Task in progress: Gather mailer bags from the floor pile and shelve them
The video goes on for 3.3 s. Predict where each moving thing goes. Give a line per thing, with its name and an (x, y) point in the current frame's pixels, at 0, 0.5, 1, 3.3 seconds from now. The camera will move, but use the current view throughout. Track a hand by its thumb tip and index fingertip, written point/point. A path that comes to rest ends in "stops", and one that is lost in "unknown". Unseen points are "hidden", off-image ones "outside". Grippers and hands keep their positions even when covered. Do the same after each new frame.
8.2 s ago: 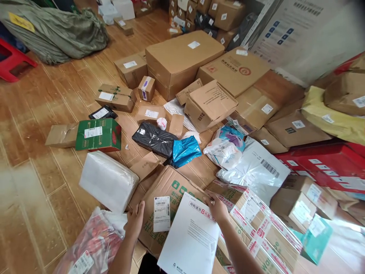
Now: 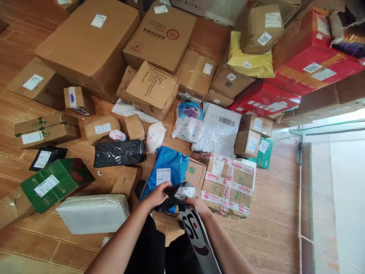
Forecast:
white document envelope with red print: (198, 240) (188, 215) (195, 194) hidden
blue mailer bag: (165, 173) (168, 180) (156, 193) hidden
small black mailer bag: (179, 195) (206, 172) (208, 163) hidden
left hand: (170, 192)/(171, 188) (155, 189)/(156, 183) (144, 199)/(141, 197) unknown
right hand: (182, 195)/(181, 191) (215, 178)/(216, 177) (207, 167)/(217, 164) unknown

